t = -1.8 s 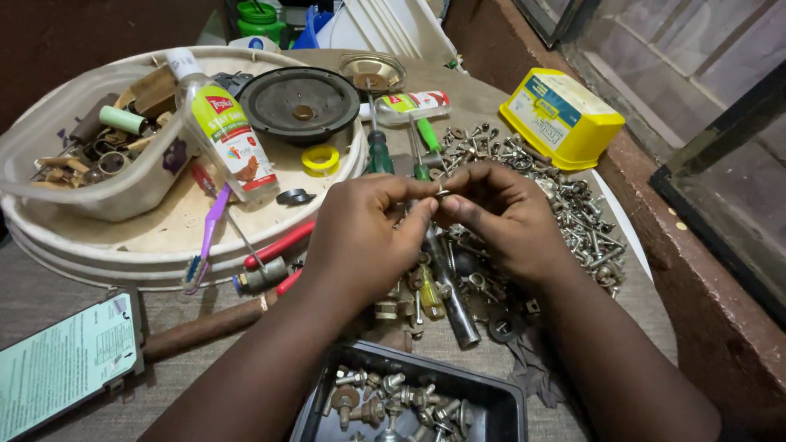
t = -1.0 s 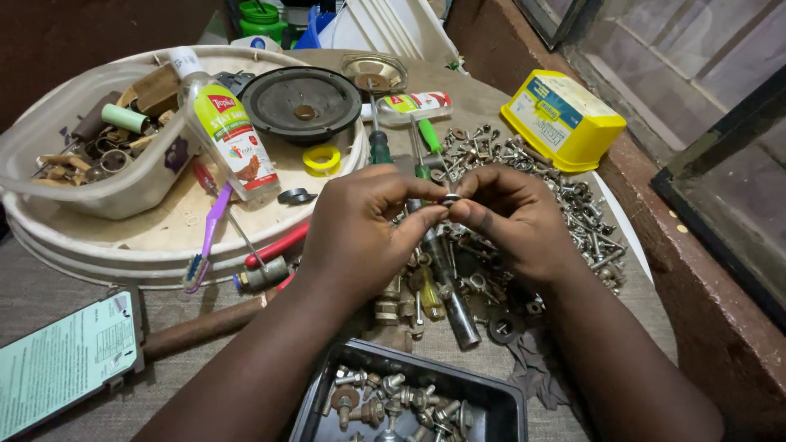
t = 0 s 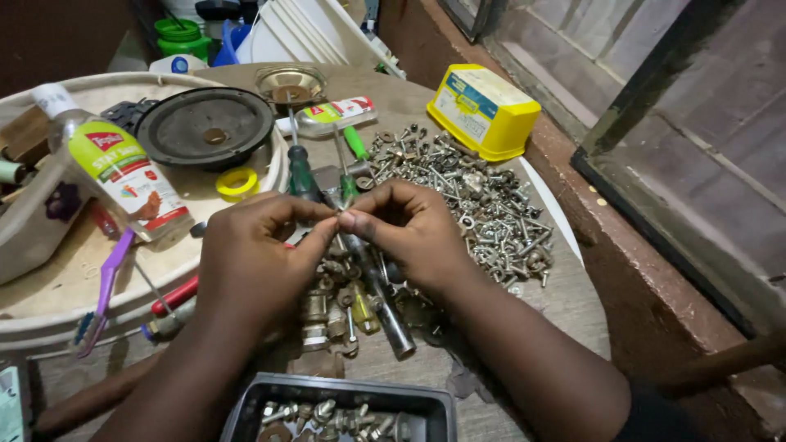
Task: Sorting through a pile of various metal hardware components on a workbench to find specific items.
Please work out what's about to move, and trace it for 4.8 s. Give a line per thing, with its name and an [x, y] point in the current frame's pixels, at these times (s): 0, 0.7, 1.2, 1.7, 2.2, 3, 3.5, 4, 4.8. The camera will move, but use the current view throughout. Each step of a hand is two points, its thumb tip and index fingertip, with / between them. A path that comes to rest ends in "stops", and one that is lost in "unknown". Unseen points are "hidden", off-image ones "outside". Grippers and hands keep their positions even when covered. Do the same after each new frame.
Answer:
short steel bolt: [339, 216] [344, 208] [324, 203] [300, 195] [313, 197] [347, 227] [350, 233] [348, 228] [355, 246]
left hand: [333, 223]/[333, 210] [341, 227]/[342, 205] [315, 213]/[315, 208] [295, 209]/[292, 205] [310, 214]/[305, 204] [342, 236]/[338, 224] [345, 241]/[343, 229] [344, 239]/[347, 225] [352, 262]/[351, 252]
right hand: [345, 219]/[352, 212] [346, 214]/[352, 187] [409, 177]/[394, 154] [421, 166]/[420, 156] [401, 180]/[402, 167] [401, 222]/[403, 210] [432, 214]/[425, 202] [427, 172]/[427, 163] [478, 148]/[484, 149]

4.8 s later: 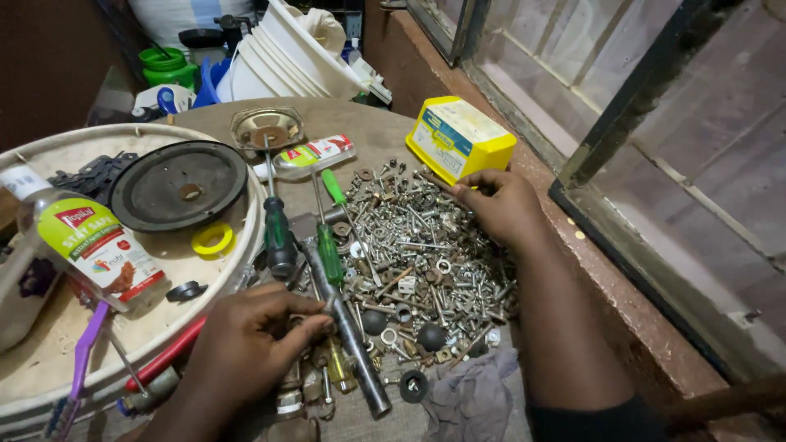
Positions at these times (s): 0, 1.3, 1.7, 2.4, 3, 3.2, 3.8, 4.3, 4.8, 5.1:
short steel bolt: [329, 306] [318, 300] [317, 301] [317, 301] [310, 289] [309, 289] [317, 308] [313, 304] [323, 304] [314, 298]
small steel nut: hidden hidden hidden [351, 206] [327, 276] [326, 274] hidden hidden hidden hidden
left hand: [327, 324]/[326, 312] [319, 319]/[316, 313] [319, 319]/[313, 312] [315, 316]/[314, 304] [308, 304]/[307, 289] [305, 302]/[306, 287] [316, 316]/[314, 300] [308, 315]/[303, 297] [313, 321]/[311, 313] [306, 312]/[304, 308]
right hand: [453, 191]/[460, 189] [387, 228]/[406, 238] [379, 197]/[373, 190] [345, 208]/[345, 210] [330, 283]/[324, 272] [331, 280]/[322, 266] [336, 271]/[335, 271] [320, 298]/[315, 290] [334, 299]/[331, 306] [321, 292]/[319, 292]

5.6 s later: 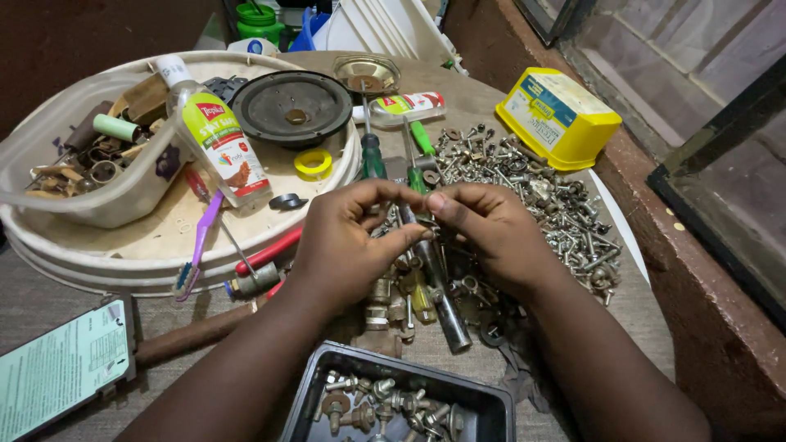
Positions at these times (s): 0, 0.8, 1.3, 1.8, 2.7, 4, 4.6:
short steel bolt: hidden hidden hidden [414, 227] [447, 221] [416, 230] [433, 219]
dull steel washer: hidden hidden hidden hidden [444, 234] [415, 236] [425, 220]
left hand: [429, 228]/[428, 196] [412, 231]/[409, 238] [401, 228]/[398, 234] [416, 245]/[416, 233] [442, 254]/[435, 233] [409, 245]/[405, 233] [426, 229]/[423, 213]
right hand: [434, 204]/[421, 213] [389, 235]/[400, 228] [391, 233]/[392, 219] [416, 229]/[424, 223] [453, 204]/[456, 203] [426, 250]/[421, 236] [449, 215]/[441, 211]

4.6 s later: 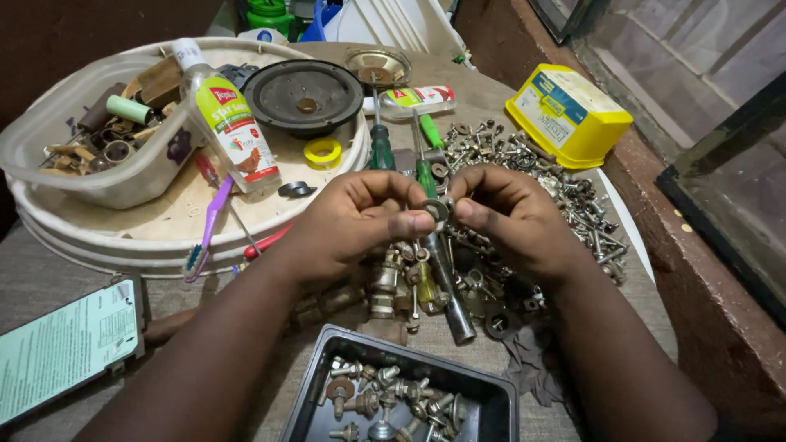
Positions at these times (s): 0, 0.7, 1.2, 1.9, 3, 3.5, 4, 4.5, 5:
short steel bolt: [442, 211] [442, 195] [442, 216] [433, 186] stops
dull steel washer: [435, 211] [432, 200] [434, 211] [429, 186] stops
left hand: [435, 220]/[433, 204] [429, 203]/[436, 202] [428, 208]/[436, 205] [419, 203]/[425, 193] [422, 201]/[430, 189] [428, 198]/[437, 186] stops
right hand: [458, 207]/[449, 204] [462, 200]/[456, 190] [494, 159]/[464, 231] [447, 188]/[439, 164] [454, 178]/[450, 189] [462, 176]/[447, 207] [436, 207]/[439, 193] [437, 206]/[443, 182] [454, 178]/[445, 199]

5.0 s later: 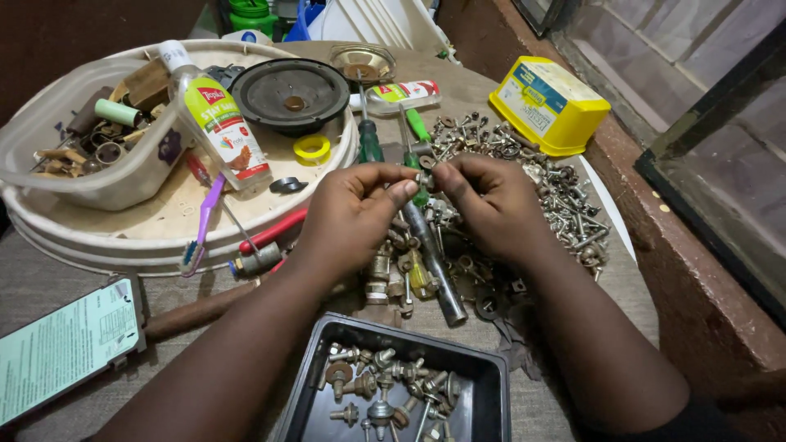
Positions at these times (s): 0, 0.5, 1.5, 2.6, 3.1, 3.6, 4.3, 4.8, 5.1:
left hand: [418, 190]/[426, 177] [417, 186]/[424, 175] [414, 195]/[420, 175] [419, 199]/[425, 186] [416, 194]/[426, 182] [415, 187]/[423, 176] [412, 193]/[418, 180] [403, 188]/[414, 174] [394, 191]/[409, 182]
right hand: [440, 167]/[432, 189] [429, 193]/[430, 173] [429, 197]/[426, 183] [442, 180]/[434, 205] [433, 186]/[422, 194] [435, 174]/[422, 195] [433, 188]/[425, 176] [434, 179]/[419, 173] [428, 185]/[422, 177]

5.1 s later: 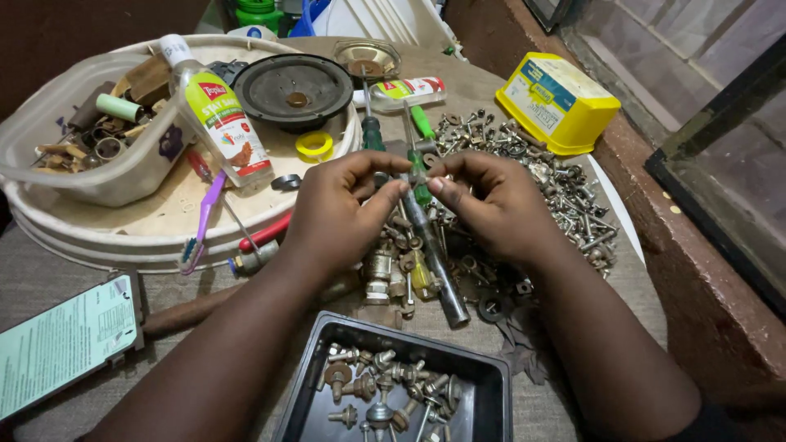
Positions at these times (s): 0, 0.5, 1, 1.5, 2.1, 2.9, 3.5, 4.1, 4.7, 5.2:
short steel bolt: [415, 178] [420, 175] [423, 177] [425, 179] [431, 199] outside stops
dull steel washer: [416, 178] [421, 175] [423, 177] [427, 180] [422, 201] hidden hidden hidden hidden hidden
small steel nut: [422, 178] [426, 175] [427, 178] [427, 188] [426, 201] hidden hidden hidden hidden hidden
left hand: [395, 188]/[410, 179] [414, 183]/[421, 177] [416, 184]/[423, 168] [415, 187]/[423, 172] [395, 183]/[407, 177] [381, 187]/[393, 165] [399, 213]/[409, 190] [409, 227]/[424, 209] [405, 209]/[424, 198] [395, 196]/[406, 184]
right hand: [430, 182]/[424, 174] [434, 178]/[434, 159] [431, 189]/[428, 176] [435, 175]/[420, 167] [429, 212]/[425, 194] [459, 170]/[450, 151] [502, 142]/[499, 128] [518, 149]/[515, 134] [501, 151]/[509, 135] [500, 146]/[495, 134]

